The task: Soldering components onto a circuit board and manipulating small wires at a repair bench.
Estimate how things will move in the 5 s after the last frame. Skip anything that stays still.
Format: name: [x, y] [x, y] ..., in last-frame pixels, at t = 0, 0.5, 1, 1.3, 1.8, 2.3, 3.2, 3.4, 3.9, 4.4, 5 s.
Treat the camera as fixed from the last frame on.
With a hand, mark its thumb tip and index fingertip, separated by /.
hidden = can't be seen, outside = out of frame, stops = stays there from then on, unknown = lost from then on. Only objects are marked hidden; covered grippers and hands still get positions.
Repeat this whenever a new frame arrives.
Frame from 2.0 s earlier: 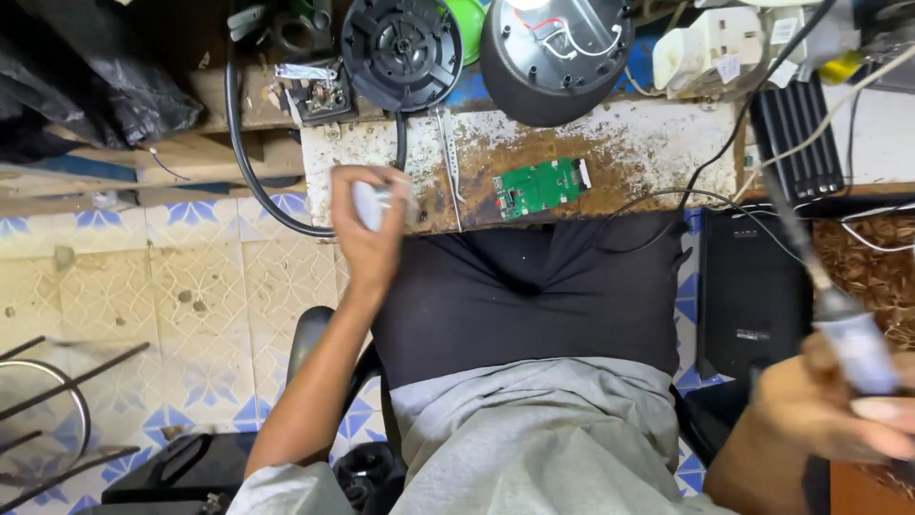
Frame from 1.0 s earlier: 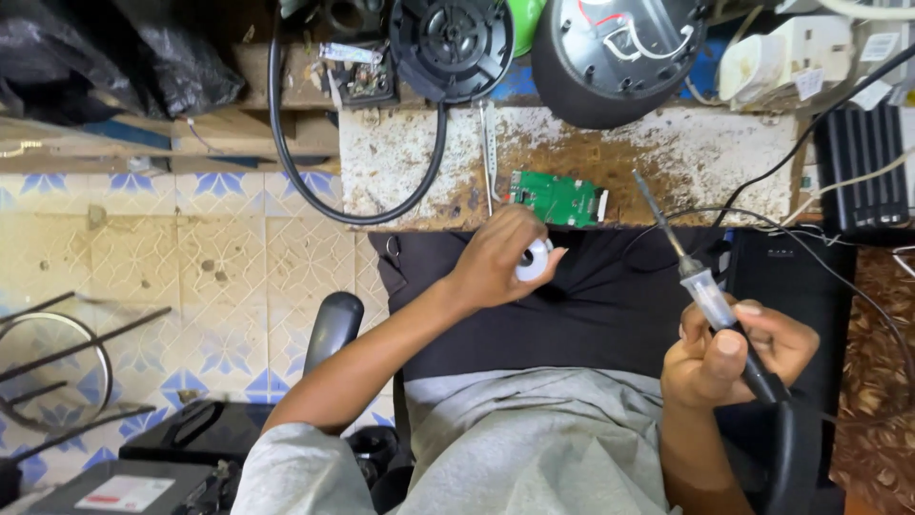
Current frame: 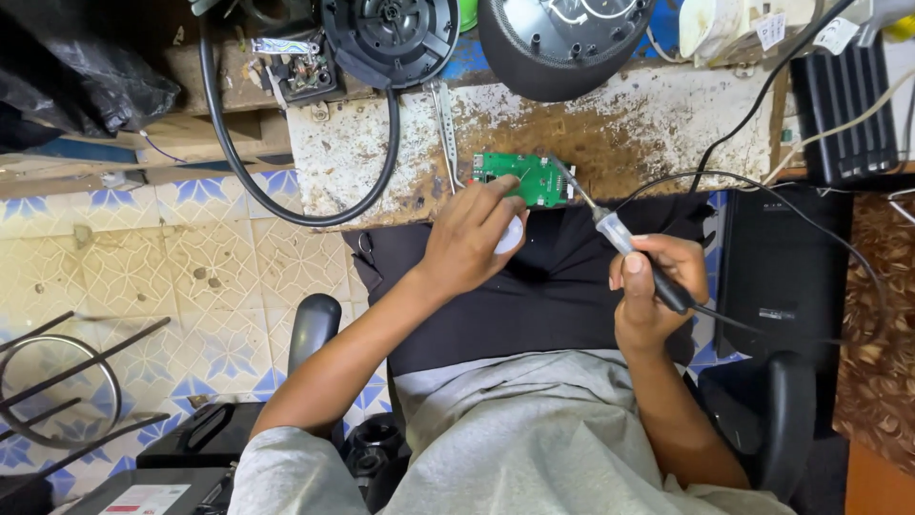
soldering iron: [612, 229] [603, 231] [603, 231] [597, 226] [595, 226] [595, 227] [596, 224] [596, 224] [621, 237] [649, 268] [623, 259]
white spool of solder wire: [506, 233] [506, 227] [507, 228] [509, 225] [506, 223] [507, 222] [507, 221] [506, 219] [503, 225] [335, 166] [331, 162]
left hand: [525, 213]/[521, 206] [521, 203]/[524, 182] [529, 210]/[530, 194] [532, 207]/[532, 193] [529, 207]/[522, 197] [527, 207]/[517, 198] [526, 206]/[516, 199] [525, 207]/[515, 200] [529, 215]/[517, 208] [360, 153]/[342, 158] [398, 149]/[390, 127]
right hand: [638, 251]/[636, 246] [623, 252]/[624, 245] [626, 251]/[625, 246] [614, 249]/[615, 243] [610, 248]/[612, 241] [614, 247]/[615, 240] [619, 241]/[616, 233] [620, 241]/[617, 234] [652, 262]/[650, 250] [685, 315]/[684, 284] [652, 307]/[649, 280]

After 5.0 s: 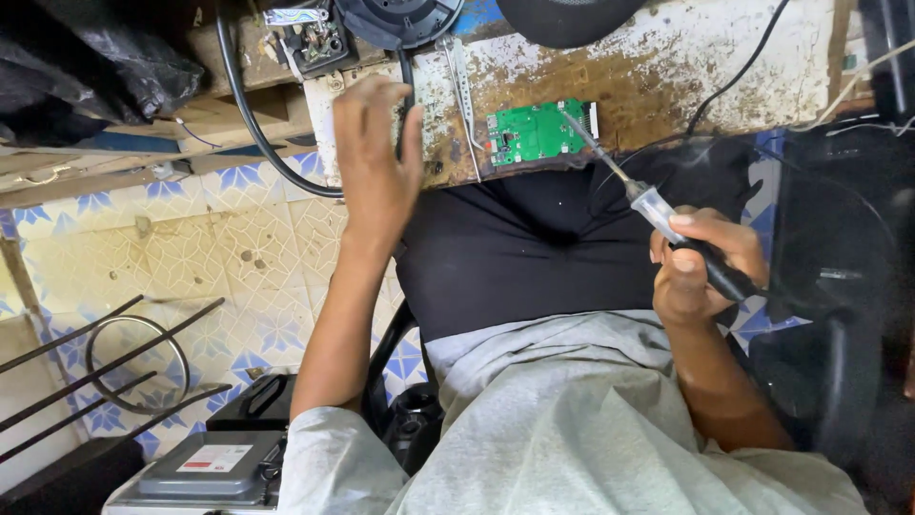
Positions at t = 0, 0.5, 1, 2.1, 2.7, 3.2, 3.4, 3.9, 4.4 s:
soldering iron: [652, 207] [675, 233] [681, 236] [703, 231] [695, 226] [681, 223] [685, 225] [674, 225] [660, 221]
green circuit board: [540, 132] [540, 132] [540, 132] [551, 128] [522, 142] stops
curved metal tweezers: [463, 97] [476, 132] [497, 122] [522, 148] [487, 153] [506, 133] stops
thin metal rod tool: [466, 129] [466, 129] [505, 131] [567, 58] stops
left hand: [414, 110]/[403, 86] [455, 114]/[469, 110] [478, 85]/[487, 85] [558, 149]/[536, 63] [475, 163]/[521, 123] [509, 142]/[509, 132] [509, 142]/[508, 128] [514, 154]/[511, 130] [506, 150]/[507, 129]
right hand: [684, 256]/[682, 229] [707, 288]/[700, 255] [711, 287]/[704, 254] [738, 283]/[727, 253] [730, 273]/[717, 248] [713, 268]/[704, 243] [718, 272]/[706, 245] [703, 269]/[695, 244] [686, 262]/[680, 237]

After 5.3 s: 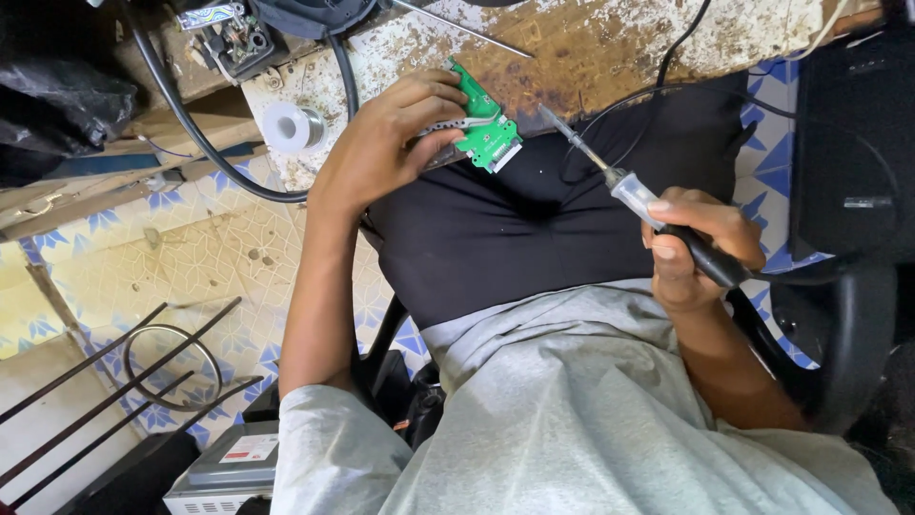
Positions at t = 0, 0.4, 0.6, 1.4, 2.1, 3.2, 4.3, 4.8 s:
soldering iron: [631, 193] [622, 177] [587, 153] [561, 110] [563, 112] [571, 135] [598, 126] [569, 127]
green circuit board: [478, 119] [489, 117] [490, 114] [489, 103] [492, 106] [490, 102] [482, 117] [483, 119]
curved metal tweezers: [450, 126] [465, 128] [456, 119] [446, 116] [451, 110] [444, 117] [432, 127] [437, 125]
left hand: [466, 141]/[469, 122] [473, 135]/[468, 127] [460, 127]/[457, 122] [454, 118]/[453, 112] [454, 112]/[453, 110] [453, 119]/[451, 113] [447, 127]/[442, 120] [449, 124]/[446, 114]
right hand: [664, 243]/[658, 211] [628, 255]/[636, 209] [569, 225]/[580, 183] [534, 174]/[536, 134] [535, 175]/[539, 136] [543, 198]/[548, 161] [622, 157]/[627, 128] [590, 148]/[593, 124]

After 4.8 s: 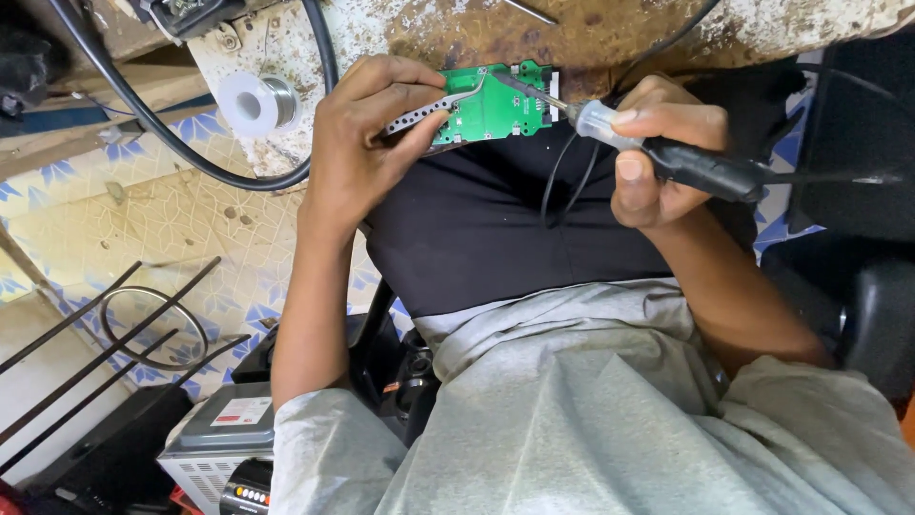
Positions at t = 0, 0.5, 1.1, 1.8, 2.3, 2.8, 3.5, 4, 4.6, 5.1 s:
soldering iron: [603, 124] [593, 122] [569, 144] [583, 133] [585, 129] [586, 128] [590, 133] stops
right hand: [630, 155]/[634, 122] [621, 156]/[626, 122] [586, 185]/[590, 150] [606, 171]/[605, 138] [611, 168]/[610, 133] [616, 166]/[610, 131] [615, 170]/[611, 138] [617, 174]/[614, 138] [617, 173]/[615, 139] [612, 177]/[608, 144]

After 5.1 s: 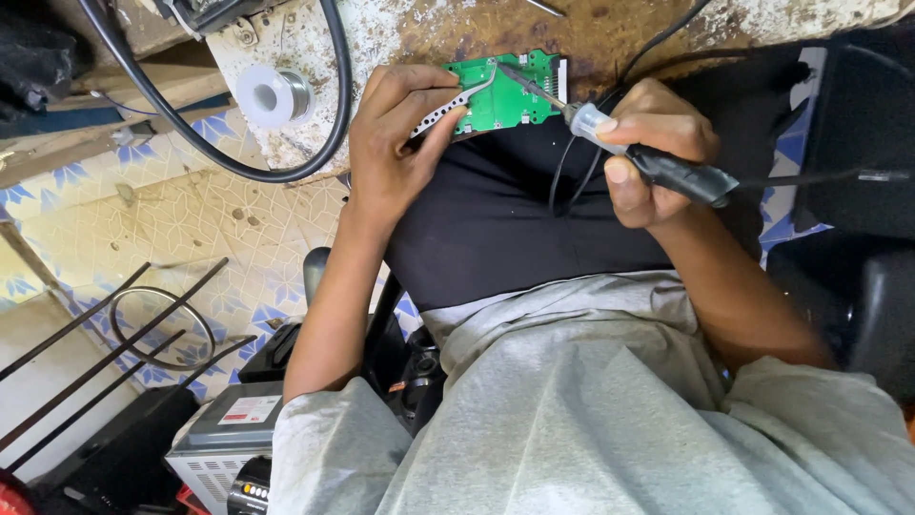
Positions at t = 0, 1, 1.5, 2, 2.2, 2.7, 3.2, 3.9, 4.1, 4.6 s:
right hand: [616, 162]/[611, 130] [615, 159]/[611, 127] [623, 152]/[616, 121] stops

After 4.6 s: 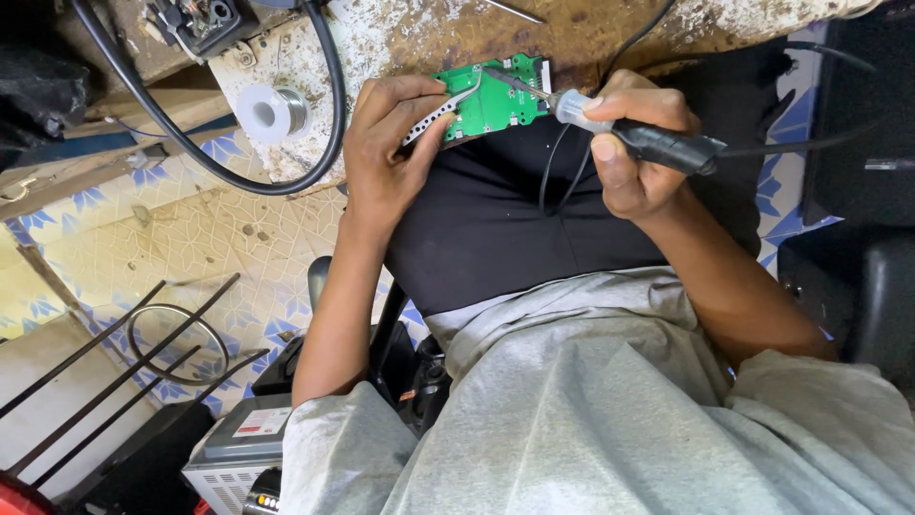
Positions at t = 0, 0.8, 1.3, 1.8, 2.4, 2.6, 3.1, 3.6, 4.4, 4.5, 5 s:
soldering iron: [575, 109] [575, 109] [574, 105] [604, 118] [636, 124] [638, 128] [655, 125] [649, 130] [553, 90] [538, 86] [530, 89]
green circuit board: [488, 99] [488, 97] [490, 96] [491, 99] [495, 93] [495, 95] [499, 89] [494, 81] [495, 79] [492, 80] [483, 88]
curved metal tweezers: [440, 112] [442, 110] [442, 109] [447, 113] [430, 100] [449, 88] [461, 88] [452, 89] [456, 81] [455, 84] [448, 96]
left hand: [453, 113]/[449, 102] [453, 112]/[449, 101] [451, 112]/[449, 100] [455, 119]/[452, 103] [431, 107]/[428, 97] [438, 103]/[433, 90] [450, 100]/[449, 84] [449, 98]/[441, 88] [451, 90]/[449, 75] [448, 92]/[448, 76] [447, 103]/[443, 89]
right hand: [603, 142]/[598, 111] [606, 142]/[600, 111] [605, 140]/[598, 109] [632, 154]/[633, 120] [668, 166]/[671, 130] [671, 169]/[674, 134] [690, 167]/[696, 133] [681, 173]/[684, 141] [564, 147]/[556, 110] [549, 140]/[537, 106] [544, 139]/[525, 110]

